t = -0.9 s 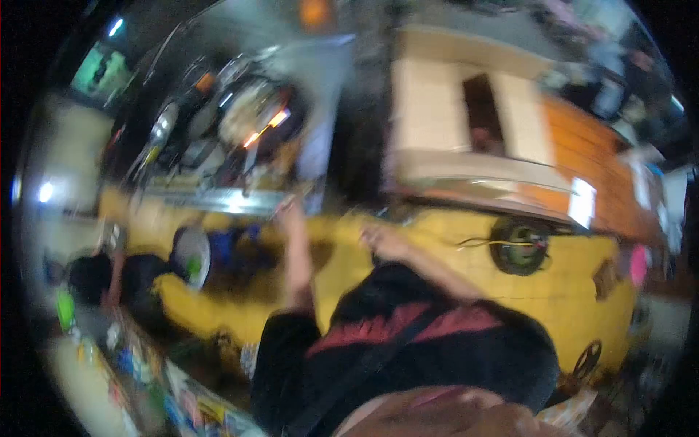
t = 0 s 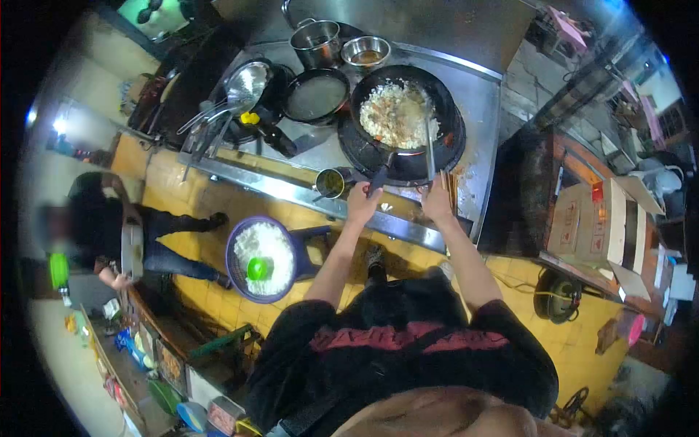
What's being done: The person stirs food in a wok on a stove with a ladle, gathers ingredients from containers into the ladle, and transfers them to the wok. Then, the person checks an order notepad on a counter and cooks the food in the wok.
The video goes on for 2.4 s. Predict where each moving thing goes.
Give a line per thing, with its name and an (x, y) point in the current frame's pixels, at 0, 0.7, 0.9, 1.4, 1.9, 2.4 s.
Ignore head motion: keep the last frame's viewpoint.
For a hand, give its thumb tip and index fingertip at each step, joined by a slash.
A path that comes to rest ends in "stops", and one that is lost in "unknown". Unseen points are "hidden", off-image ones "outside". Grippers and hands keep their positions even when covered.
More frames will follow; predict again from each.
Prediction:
black wok with handle: (401, 109) (394, 125) (391, 125) (391, 126) (394, 109) (387, 123)
long metal ladle: (428, 138) (416, 153) (416, 160) (424, 157) (435, 138) (408, 165)
left hand: (378, 185)/(367, 182) (405, 176)/(406, 180) (396, 170)/(395, 176) (391, 202)/(388, 205) (389, 182)/(389, 183) (390, 171)/(387, 178)
right hand: (428, 185)/(439, 172) (455, 192)/(455, 179) (460, 203)/(460, 186) (457, 215)/(461, 197) (448, 174)/(454, 173) (447, 210)/(448, 187)

